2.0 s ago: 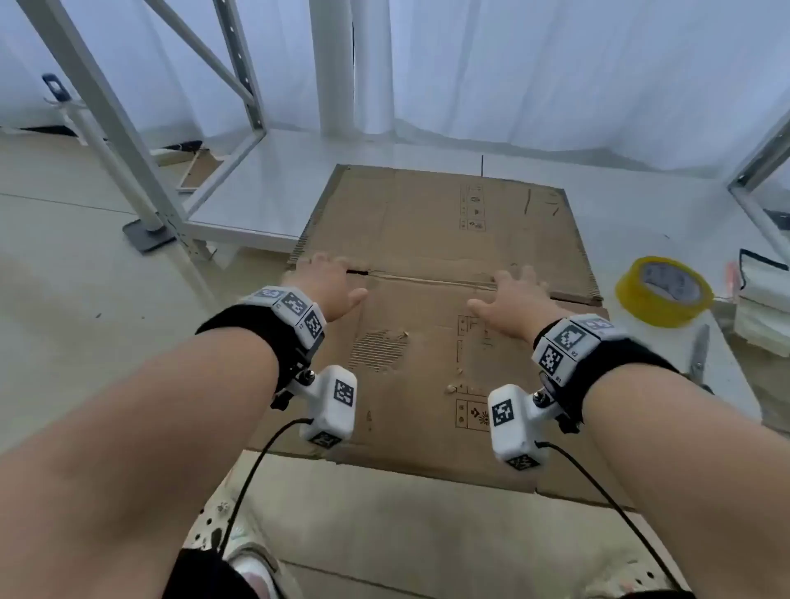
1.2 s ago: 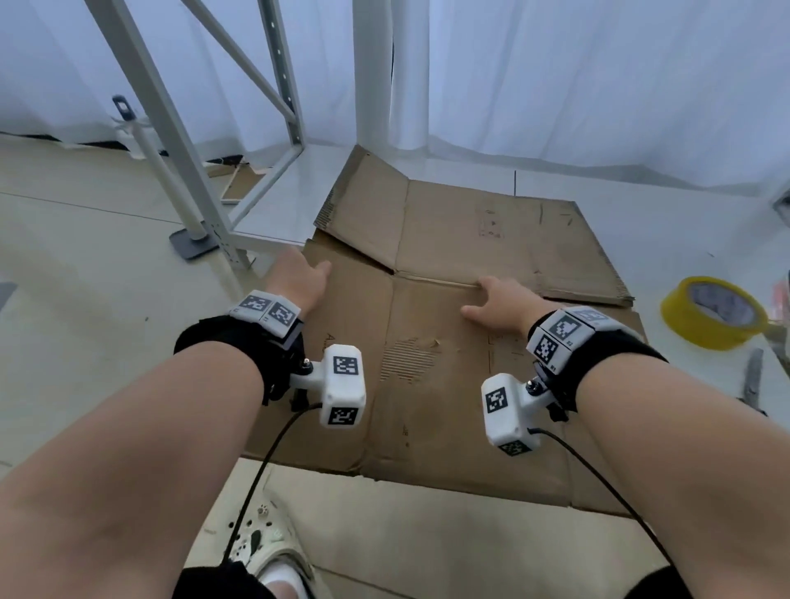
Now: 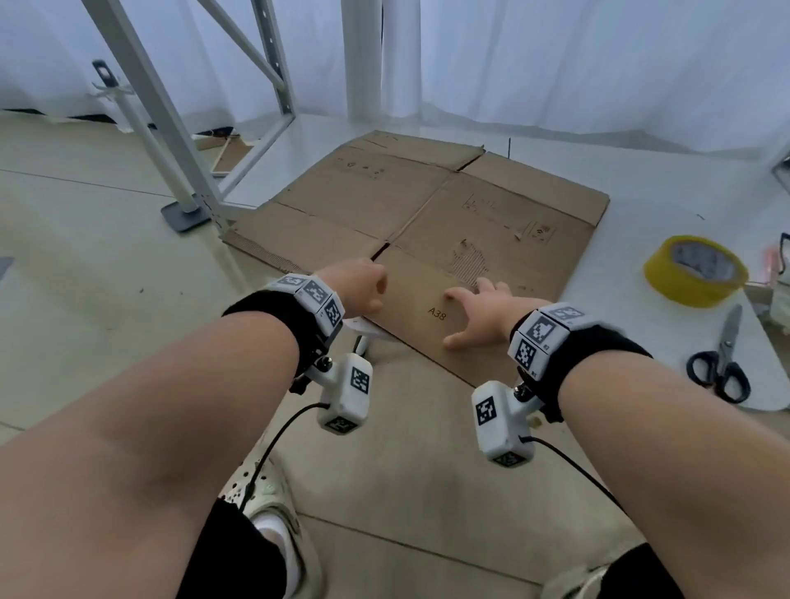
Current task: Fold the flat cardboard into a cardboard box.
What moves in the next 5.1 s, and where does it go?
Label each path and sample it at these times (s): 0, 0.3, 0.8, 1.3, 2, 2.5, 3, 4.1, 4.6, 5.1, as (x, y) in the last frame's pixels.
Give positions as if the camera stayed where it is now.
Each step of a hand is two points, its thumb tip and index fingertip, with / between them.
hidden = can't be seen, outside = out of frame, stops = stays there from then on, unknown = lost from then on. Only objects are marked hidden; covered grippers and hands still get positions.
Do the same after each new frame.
brown cardboard box: (420, 235) (418, 228) (414, 227) (415, 221) (413, 223) (413, 219) (415, 203) (401, 199) (365, 146) (382, 179)
left hand: (382, 301)/(379, 289) (397, 337)/(413, 286) (462, 295)/(446, 286) (436, 315)/(433, 280) (432, 312)/(434, 273) (427, 254)/(441, 255) (403, 227)/(387, 164) (396, 210)/(356, 175) (381, 204)/(364, 128) (348, 185)/(340, 152)
right hand: (440, 341)/(450, 292) (451, 335)/(462, 283) (472, 328)/(492, 286) (475, 339)/(494, 287) (472, 335)/(491, 285) (478, 284)/(494, 276) (523, 212)/(510, 220) (537, 191)/(526, 181) (562, 132)/(560, 132) (537, 153)/(538, 160)

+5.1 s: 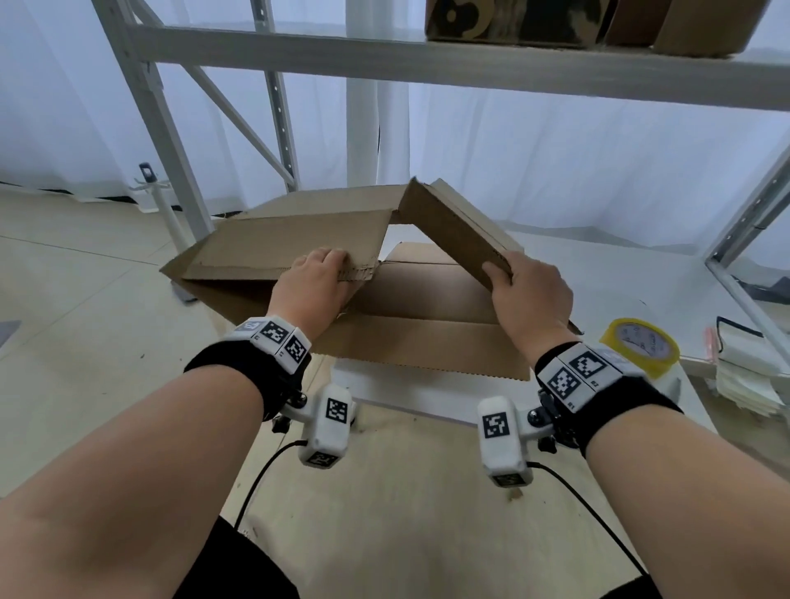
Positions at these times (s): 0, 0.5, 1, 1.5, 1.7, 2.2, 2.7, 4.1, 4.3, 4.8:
brown cardboard box: (377, 272) (390, 176) (405, 195) (396, 211) (398, 244) (396, 280) (358, 192) (423, 290) (410, 292) (413, 290)
left hand: (350, 275)/(345, 250) (435, 252)/(409, 205) (325, 171)/(328, 175) (295, 113)/(323, 126) (319, 155)/(347, 169) (431, 294)/(415, 207) (373, 141)/(349, 52) (385, 79)/(382, 80) (375, 87)/(371, 87) (403, 72)/(400, 71)
right hand: (492, 258)/(495, 261) (548, 157)/(538, 183) (565, 120)/(567, 108) (593, 88)/(597, 80) (578, 127)/(581, 104) (531, 207)/(530, 183) (558, 59)/outside (606, 206)/(594, 209) (569, 237)/(566, 243) (526, 220)/(527, 212)

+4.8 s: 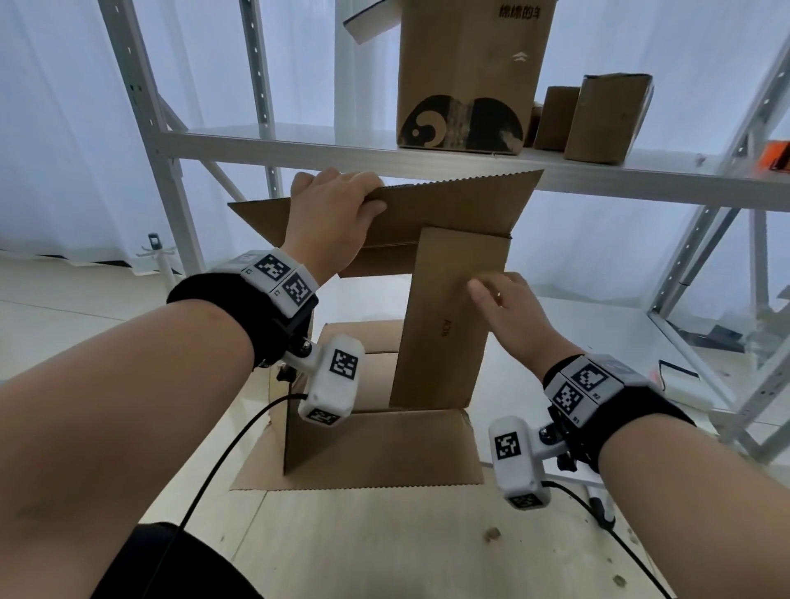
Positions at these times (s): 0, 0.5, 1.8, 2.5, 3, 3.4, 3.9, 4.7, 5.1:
brown cardboard box: (389, 333) (392, 323) (409, 332) (406, 324) (407, 318) (415, 310) (412, 311) (409, 337) (408, 331)
left hand: (378, 189)/(377, 186) (376, 178)/(370, 178) (405, 211)/(379, 211) (332, 285)/(311, 266) (415, 323)/(338, 288) (426, 313)/(354, 295) (400, 311)/(355, 289) (344, 258)/(348, 255) (349, 343)/(354, 310)
right hand: (469, 281)/(472, 275) (480, 248)/(508, 224) (488, 269)/(493, 264) (495, 264)/(507, 277) (481, 268)/(496, 268) (492, 264)/(499, 300) (485, 267)/(490, 299) (495, 311)/(481, 290) (478, 292)/(478, 303)

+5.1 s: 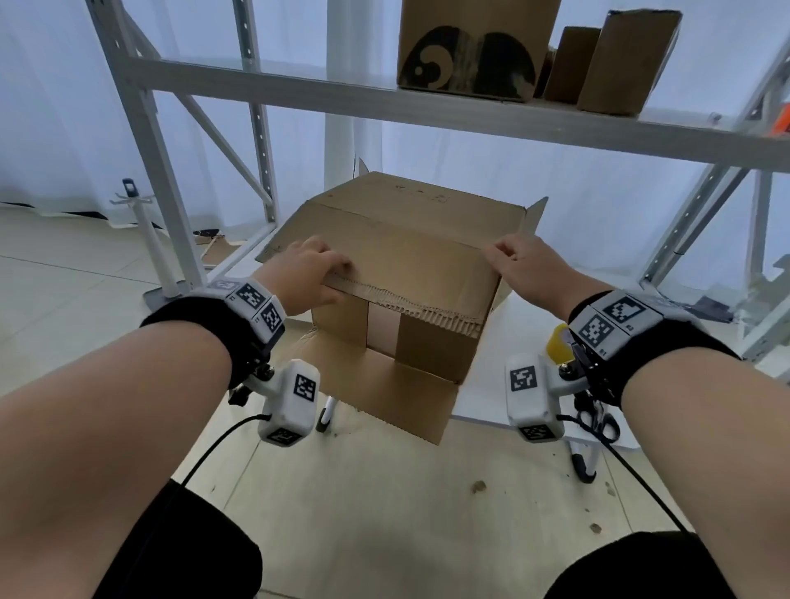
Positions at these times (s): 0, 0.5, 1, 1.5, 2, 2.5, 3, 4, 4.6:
brown cardboard box: (407, 284) (409, 279) (411, 276) (422, 267) (419, 265) (419, 267) (419, 267) (427, 267) (426, 265)
left hand: (344, 295)/(349, 261) (377, 252)/(376, 201) (389, 270)/(382, 222) (419, 271)/(410, 219) (408, 270)/(410, 214) (374, 376)/(381, 321) (391, 356)/(391, 336) (396, 288)/(390, 224) (389, 314)/(396, 231)
right hand: (484, 244)/(483, 256) (443, 248)/(470, 242) (444, 260)/(467, 235) (428, 258)/(446, 224) (428, 272)/(440, 225) (394, 386)/(405, 360) (421, 401)/(425, 388) (460, 332)/(455, 334) (452, 329)/(454, 249)

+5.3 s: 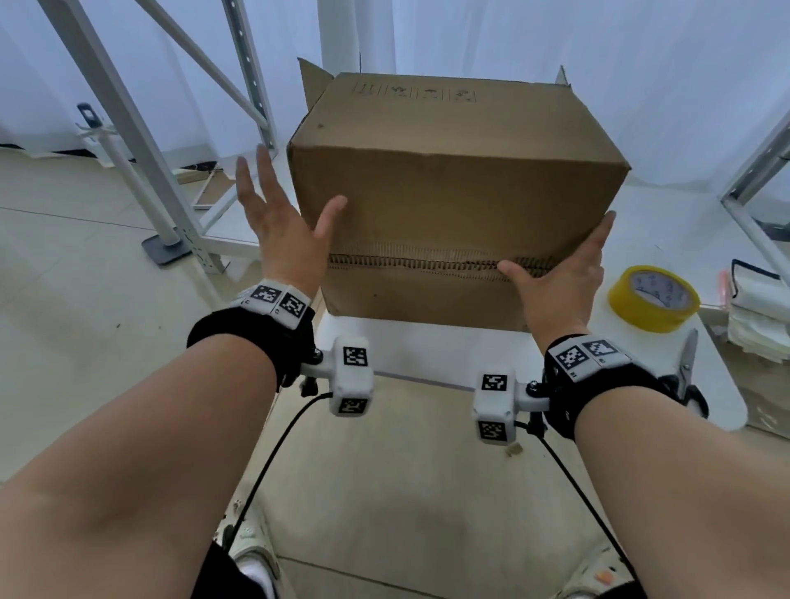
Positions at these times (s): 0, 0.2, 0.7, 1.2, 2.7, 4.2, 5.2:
brown cardboard box: (451, 198) (451, 198) (452, 195) (445, 136) (446, 218) (406, 242) (399, 284)
left hand: (340, 194)/(264, 152) (331, 208)/(311, 205) (337, 227)/(317, 219) outside/(177, 9) (328, 4)/(282, 45) (241, 85)/(214, 84) (289, 171)/(256, 155)
right hand: (505, 258)/(613, 215) (506, 258)/(591, 225) (514, 244)/(563, 237) outside/(723, 19) (646, 76)/(639, 44) (547, 79)/(576, 51) (470, 165)/(495, 148)

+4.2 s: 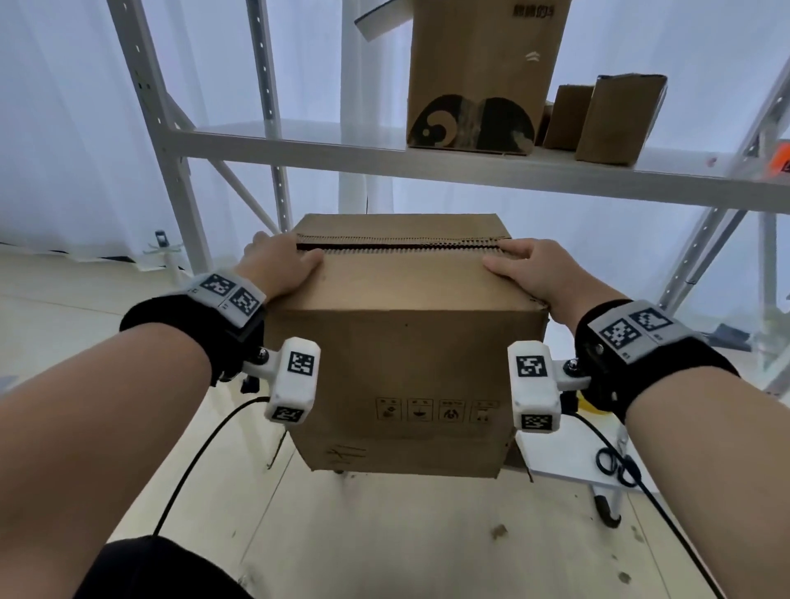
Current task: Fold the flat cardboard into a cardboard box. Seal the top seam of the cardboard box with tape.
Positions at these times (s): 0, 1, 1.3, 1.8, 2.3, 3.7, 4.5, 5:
brown cardboard box: (401, 340) (392, 371) (396, 371) (399, 364) (411, 366) (384, 333) stops
yellow tape roll: (590, 404) hidden hidden hidden hidden (598, 385) (542, 393) (457, 398)
left hand: (319, 250)/(298, 245) (329, 290)/(304, 279) (341, 291)/(314, 279) (339, 298)/(311, 287) (356, 293)/(329, 284) (571, 396)/(594, 376) (552, 373)/(541, 383) (469, 368)/(465, 385)
right hand: (481, 259)/(498, 241) (447, 290)/(463, 279) (462, 279)/(468, 282) (471, 297)/(482, 306) (499, 292)/(504, 300) (617, 442)/(630, 442) (564, 344)/(555, 365) (482, 358)/(474, 366)

